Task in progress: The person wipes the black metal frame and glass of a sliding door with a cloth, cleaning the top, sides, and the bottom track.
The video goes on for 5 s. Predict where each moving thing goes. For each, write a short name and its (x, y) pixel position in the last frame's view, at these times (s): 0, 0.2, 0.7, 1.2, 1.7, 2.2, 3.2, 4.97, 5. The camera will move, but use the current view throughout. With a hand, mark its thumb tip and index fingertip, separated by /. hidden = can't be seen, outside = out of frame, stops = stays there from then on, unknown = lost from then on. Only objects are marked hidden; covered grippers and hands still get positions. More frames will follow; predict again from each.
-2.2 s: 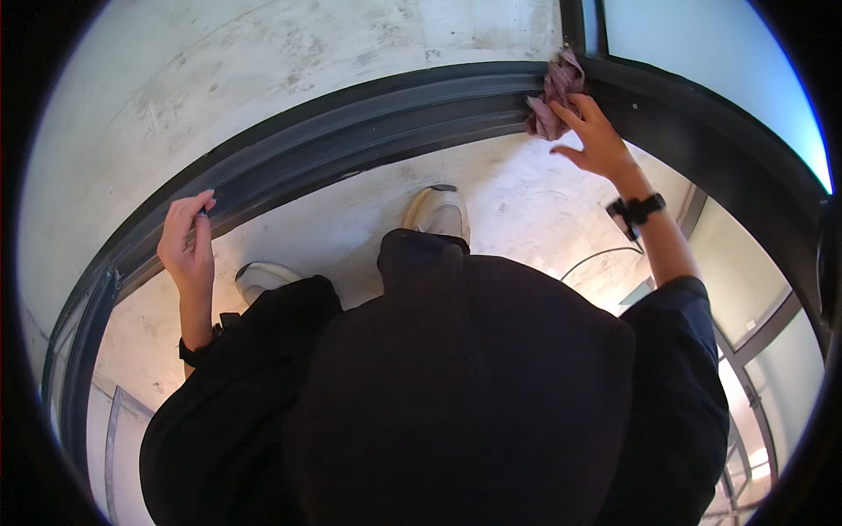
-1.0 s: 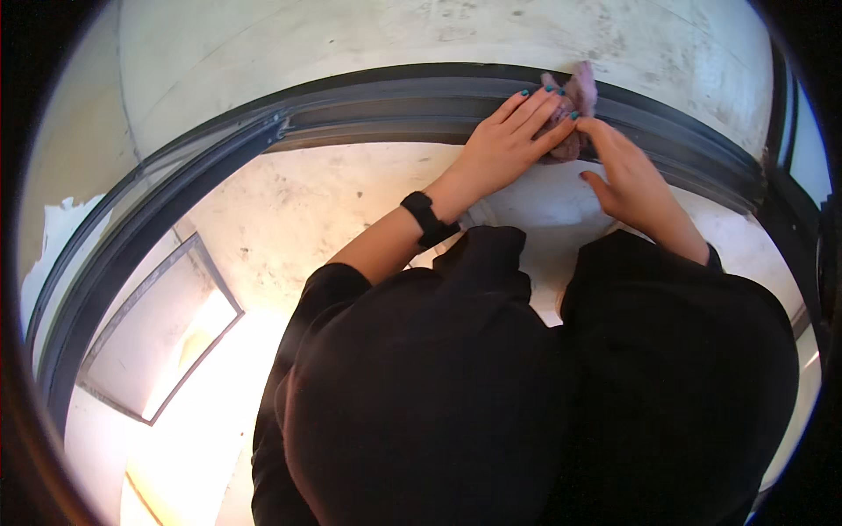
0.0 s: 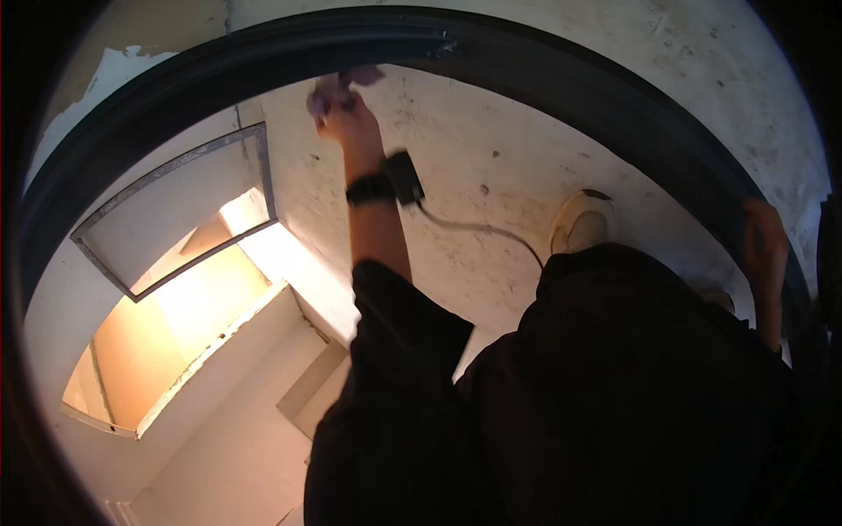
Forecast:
purple cleaning cloth: (337, 89) (369, 69) (488, 82) (623, 170) (724, 325) hidden hidden hidden hidden
left hand: (326, 91)/(323, 92) (364, 56)/(367, 52) (488, 89)/(496, 87) (619, 175)/(622, 172) (718, 302)/(719, 301) unknown
right hand: (755, 220)/(752, 207) (756, 226)/(753, 211) (750, 198)/(746, 184) (769, 199)/(768, 187) (812, 342)/(818, 328) (651, 525)/(647, 517) unknown

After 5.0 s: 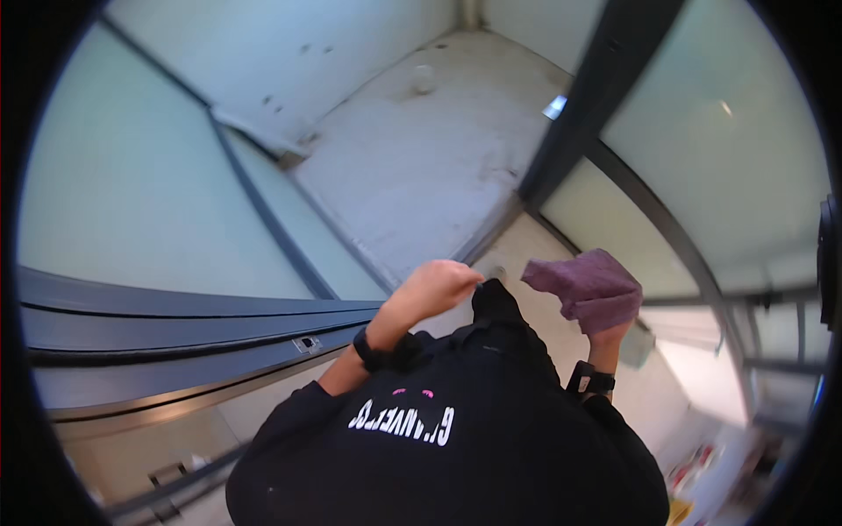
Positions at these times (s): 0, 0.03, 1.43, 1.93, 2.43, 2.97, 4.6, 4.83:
purple cleaning cloth: (592, 288) (591, 272) (510, 54) (530, 32) (514, 69) (463, 78) (381, 239) (251, 354)
left hand: (472, 289)/(479, 281) (461, 276)/(467, 268) (486, 83)/(510, 63) (497, 50)/(529, 38) (496, 22)/(494, 28) (540, 73)/(536, 78) (543, 217)/(535, 224) (544, 222)/(538, 231)
right hand: (614, 284)/(600, 267) (606, 268)/(598, 251) (528, 62)/(514, 48) (544, 30)/(536, 31) (525, 81)/(529, 68) (456, 79)/(455, 81) (365, 223)/(362, 238) (291, 361)/(275, 385)

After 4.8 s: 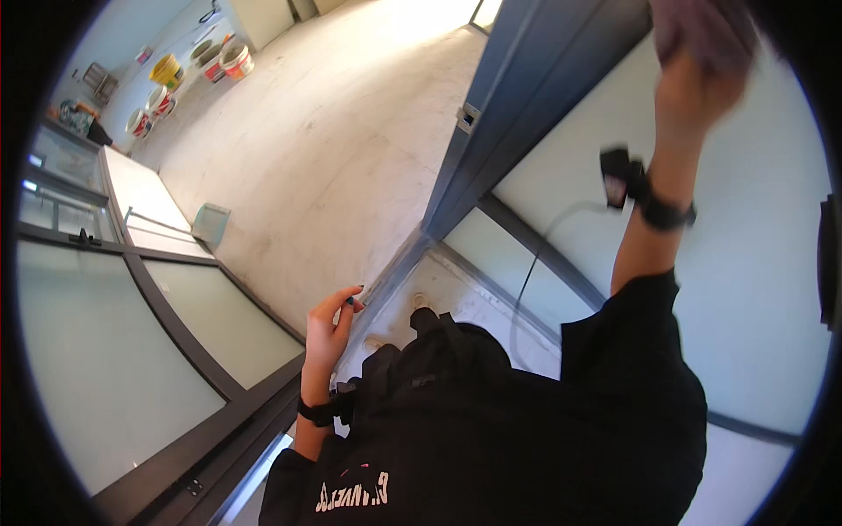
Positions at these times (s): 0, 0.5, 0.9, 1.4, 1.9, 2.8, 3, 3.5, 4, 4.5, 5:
purple cleaning cloth: (704, 29) (491, 170) (453, 264) (443, 272) (355, 346) (389, 407) (408, 402) (383, 409) (377, 381) (372, 356) (362, 394)
left hand: (346, 306)/(355, 293) (362, 301)/(367, 291) (382, 319)/(386, 309) (423, 278)/(442, 272) (353, 339)/(357, 347) (398, 422)/(395, 423) (418, 417)/(415, 417) (376, 398)/(381, 409) (393, 367)/(407, 372) (382, 346)/(383, 354) (361, 379)/(362, 383)
right hand: (675, 33)/(682, 11) (485, 184)/(483, 172) (463, 250)/(457, 245) (456, 314)/(444, 287) (455, 322)/(457, 308) (472, 379)/(470, 375) (462, 373)/(460, 369) (442, 314)/(461, 326) (422, 320)/(425, 333) (446, 324)/(453, 324) (426, 287)/(429, 277)

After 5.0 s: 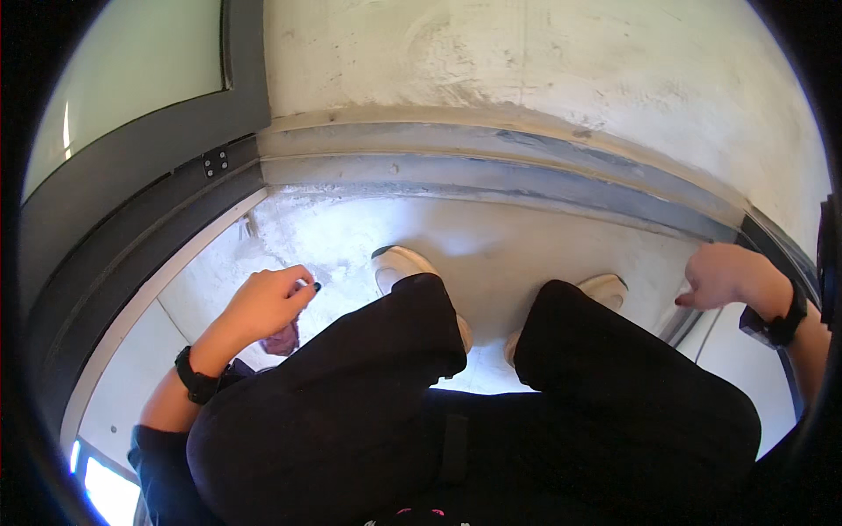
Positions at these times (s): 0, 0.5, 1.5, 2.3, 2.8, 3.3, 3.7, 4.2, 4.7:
purple cleaning cloth: (280, 338) (276, 322) (295, 231) (295, 210) (347, 235) (341, 233) (465, 293) (461, 269) (471, 216)
left hand: (309, 290)/(305, 292) (295, 273)/(284, 274) (277, 248)/(283, 226) (301, 236)/(306, 202) (323, 256)/(342, 229) (326, 245)/(338, 222) (415, 275)/(444, 250) (420, 264)/(451, 236) (425, 257)/(450, 231)
right hand: (684, 301)/(711, 296) (652, 314)/(678, 322) (627, 289)/(658, 301) (638, 281)/(662, 290) (636, 278)/(661, 288) (635, 277)/(660, 287) (609, 264)/(641, 271) (602, 250)/(634, 261) (601, 248)/(631, 262)

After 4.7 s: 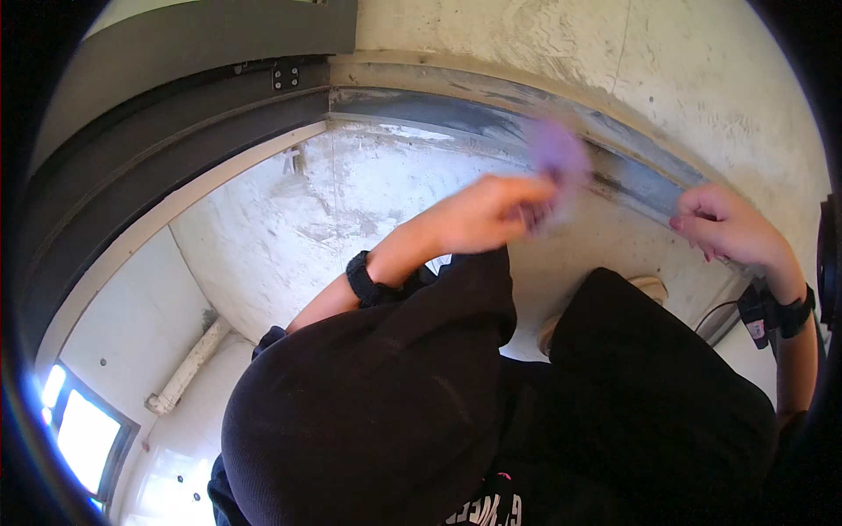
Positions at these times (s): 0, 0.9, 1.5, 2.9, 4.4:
purple cleaning cloth: (553, 171) (395, 143) (414, 129) hidden (722, 306)
left hand: (498, 204)/(529, 182) (372, 145)/(382, 121) (422, 112)/(428, 111) (517, 135)/(542, 153) (402, 121)/(407, 132)
right hand: (674, 224)/(697, 243) (734, 225)/(732, 233) (593, 343)/(581, 351) (722, 309)/(724, 307) (731, 297)/(739, 280)

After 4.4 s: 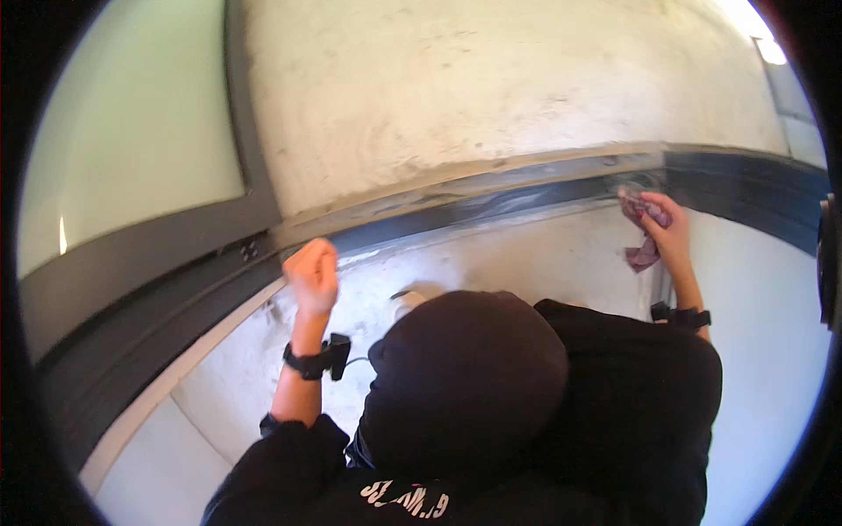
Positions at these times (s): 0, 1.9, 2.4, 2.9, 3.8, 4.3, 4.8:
purple cleaning cloth: (642, 226) (629, 183) (652, 165) (585, 192) (665, 146) (588, 148) (568, 142)
left hand: (325, 255)/(331, 261) (428, 282)/(425, 284) (416, 299)/(414, 302) (409, 299)/(409, 303) (407, 309)/(404, 311) (387, 308)/(385, 312) (372, 308)/(374, 310)
right hand: (643, 213)/(640, 196) (616, 184)/(606, 168) (644, 172)/(637, 158) (598, 182)/(602, 163) (646, 146)/(649, 147) (584, 145)/(575, 141) (572, 151)/(567, 141)

